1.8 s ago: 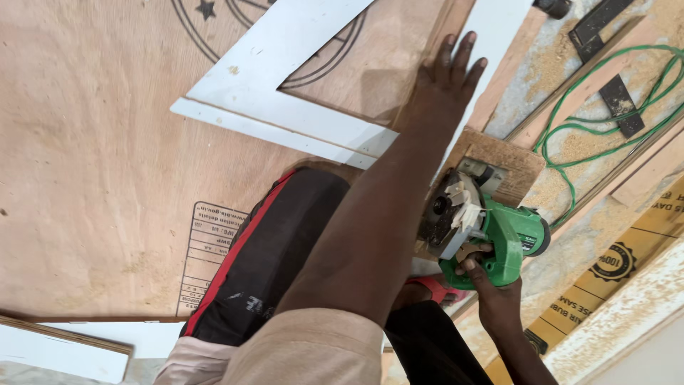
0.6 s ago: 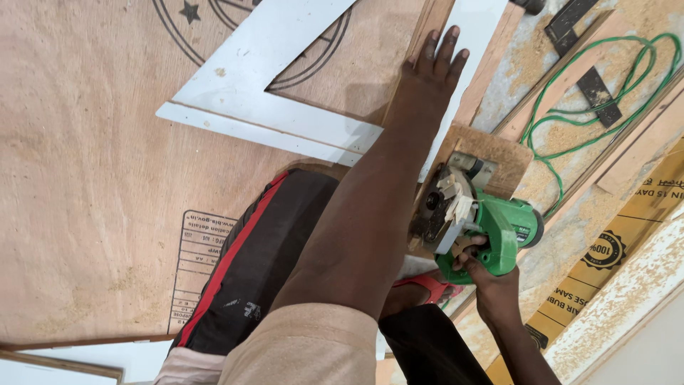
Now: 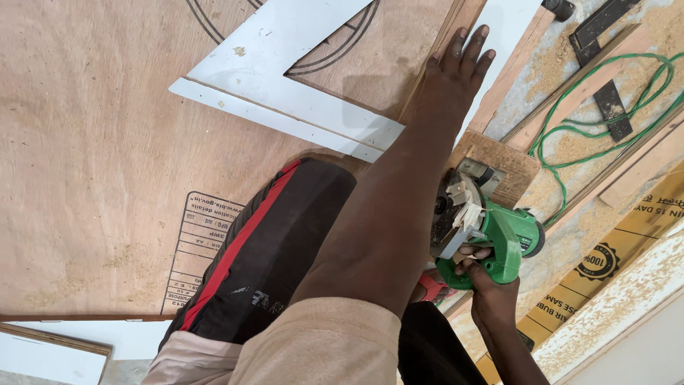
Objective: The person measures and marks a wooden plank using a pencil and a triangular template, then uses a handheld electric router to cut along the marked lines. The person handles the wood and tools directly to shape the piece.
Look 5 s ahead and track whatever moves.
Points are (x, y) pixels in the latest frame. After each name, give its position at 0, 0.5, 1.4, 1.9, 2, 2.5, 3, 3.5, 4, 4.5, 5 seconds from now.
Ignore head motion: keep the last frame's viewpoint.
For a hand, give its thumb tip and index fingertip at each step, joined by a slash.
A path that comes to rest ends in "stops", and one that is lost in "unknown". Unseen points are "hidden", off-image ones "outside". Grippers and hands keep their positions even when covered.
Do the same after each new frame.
green handheld power saw with wooden base: (481, 217) (481, 215) (481, 215) (483, 208) (483, 208) (484, 206) (486, 204) (490, 198) (495, 191) (499, 186) (502, 182)
right hand: (470, 265)/(481, 255) (471, 260)/(480, 247) (470, 263)/(481, 243) (475, 256)/(484, 243) (474, 256)/(484, 239) (474, 253)/(484, 238) (477, 251)/(487, 237) (482, 246)/(490, 232) (487, 239)/(495, 225) (491, 232)/(499, 220) (496, 226)/(504, 216)

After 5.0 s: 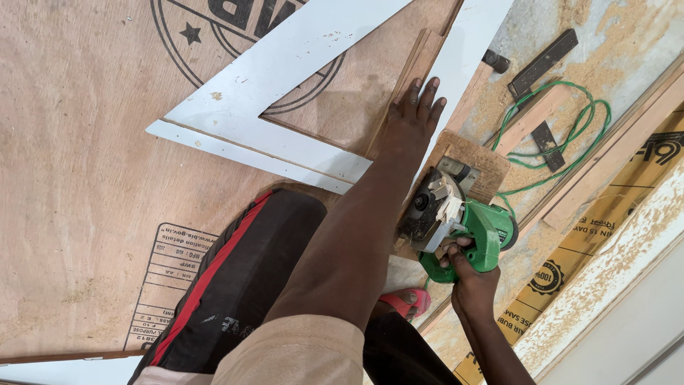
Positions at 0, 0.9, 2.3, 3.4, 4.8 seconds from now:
green handheld power saw with wooden base: (457, 211) (487, 206) (502, 205) (523, 199) (477, 182)
left hand: (413, 143)/(443, 95) (406, 147)/(439, 97) (384, 143)/(445, 99) (378, 167)/(440, 102) (381, 151)/(441, 100)
right hand: (453, 251)/(460, 242) (458, 242)/(465, 233) (461, 235)/(469, 226) (466, 231)/(474, 222) (470, 225)/(479, 215)

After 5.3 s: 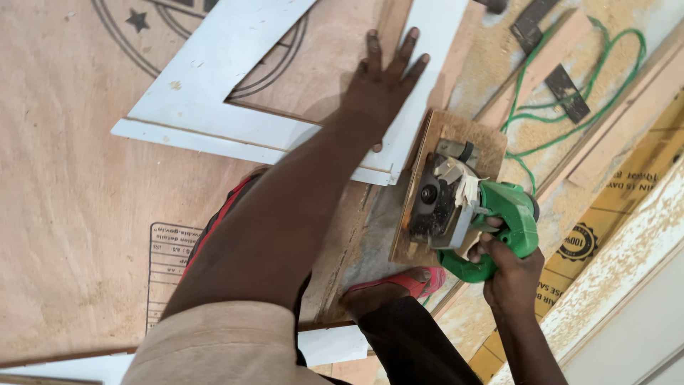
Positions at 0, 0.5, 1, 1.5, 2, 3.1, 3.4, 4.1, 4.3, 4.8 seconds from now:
green handheld power saw with wooden base: (468, 201) (596, 195) (603, 194) (557, 234) (535, 236) (531, 230) stops
white triangular frame panel: (299, 77) (299, 77) (299, 77) (299, 77) (299, 77) (337, 40) (345, 46) (342, 59) (337, 52) (337, 33)
short plywood offcut with saw cuts: (454, 59) (454, 59) (454, 59) (454, 59) (454, 59) (460, 78) (459, 69) (467, 37) (465, 54) (460, 66)
left hand: (368, 140)/(428, 50) (376, 149)/(430, 57) (384, 155)/(433, 58) (382, 154)/(434, 58) (380, 154)/(434, 56) (383, 154)/(434, 58) (398, 38)/outside (396, 14)/outside (418, 14)/outside (463, 54)/outside
right hand: (489, 240)/(493, 222) (616, 229)/(612, 236) (620, 216)/(605, 215) (525, 271)/(524, 273) (482, 249)/(480, 241) (419, 119)/(445, 107) (411, 115)/(438, 99) (415, 110)/(436, 97) (417, 115)/(435, 105) (414, 111)/(439, 94)

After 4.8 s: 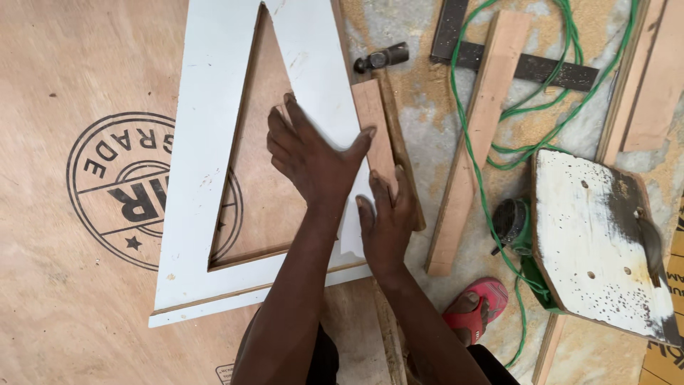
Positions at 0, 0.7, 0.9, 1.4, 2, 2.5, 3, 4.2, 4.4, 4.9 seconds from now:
white triangular frame panel: (267, 166) (277, 168) (275, 169) (280, 175) (271, 174) (267, 168) (267, 154) (280, 149) (277, 154) (276, 156)
short plywood offcut with saw cuts: (375, 144) (389, 154) (386, 155) (389, 172) stops
left hand: (373, 131)/(287, 98) (376, 146)/(307, 116) (351, 148)/(306, 119) (353, 151)/(305, 107) (351, 151)/(306, 109) (352, 153)/(305, 111) (342, 206)/(326, 112) (356, 241)/(365, 159) (361, 287)/(368, 192) (351, 270)/(367, 191)
right hand: (361, 198)/(374, 174) (369, 206)/(383, 184) (368, 206)/(384, 185) (434, 223)/(446, 216) (374, 272)/(367, 267) (372, 265)/(365, 266) (373, 265)/(372, 261) stops

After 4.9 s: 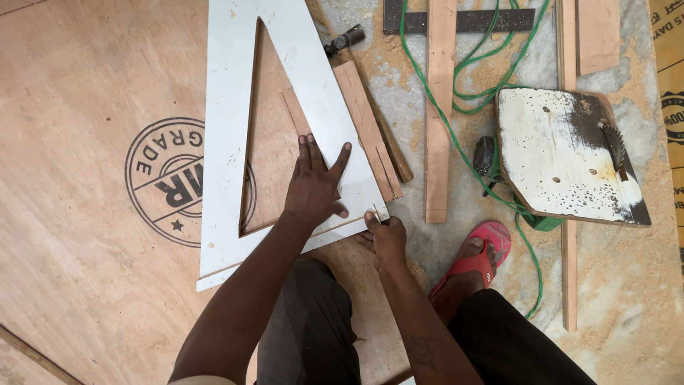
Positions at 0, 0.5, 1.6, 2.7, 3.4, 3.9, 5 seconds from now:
green handheld power saw with wooden base: (563, 158) (563, 158) (563, 158) (521, 207) (449, 202) (445, 205) (440, 199)
white triangular frame panel: (278, 139) (281, 162) stops
left hand: (348, 216)/(347, 143) (347, 211)/(349, 142) (346, 211)/(346, 143) (343, 210)/(346, 142) (342, 193)/(351, 140) (341, 159)/(350, 129) (339, 167)/(348, 131)
right hand: (366, 211)/(369, 216) (442, 228)/(434, 223) (605, 196)/(608, 188) (555, 244)/(551, 224) (453, 257)/(461, 237) (448, 253)/(451, 238) (443, 252)/(445, 236)

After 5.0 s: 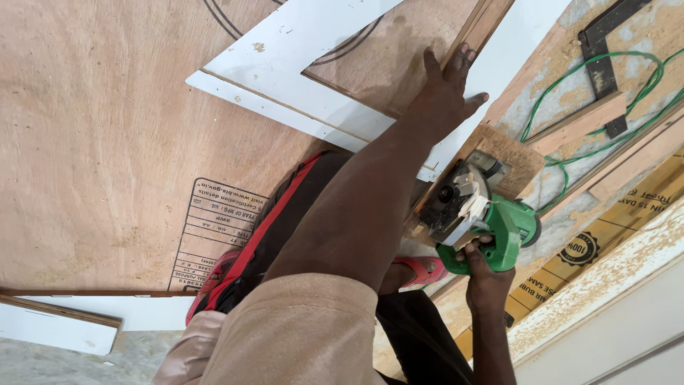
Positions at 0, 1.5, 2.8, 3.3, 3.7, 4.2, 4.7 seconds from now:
green handheld power saw with wooden base: (479, 203) (485, 194) (492, 180) (498, 171) (504, 165) (514, 156) (519, 152)
right hand: (470, 248)/(481, 238) (479, 236)/(491, 233) (492, 224)/(503, 221) (500, 216)/(511, 212) (504, 209)/(518, 206) (513, 202)/(526, 199) (518, 196)/(532, 194)

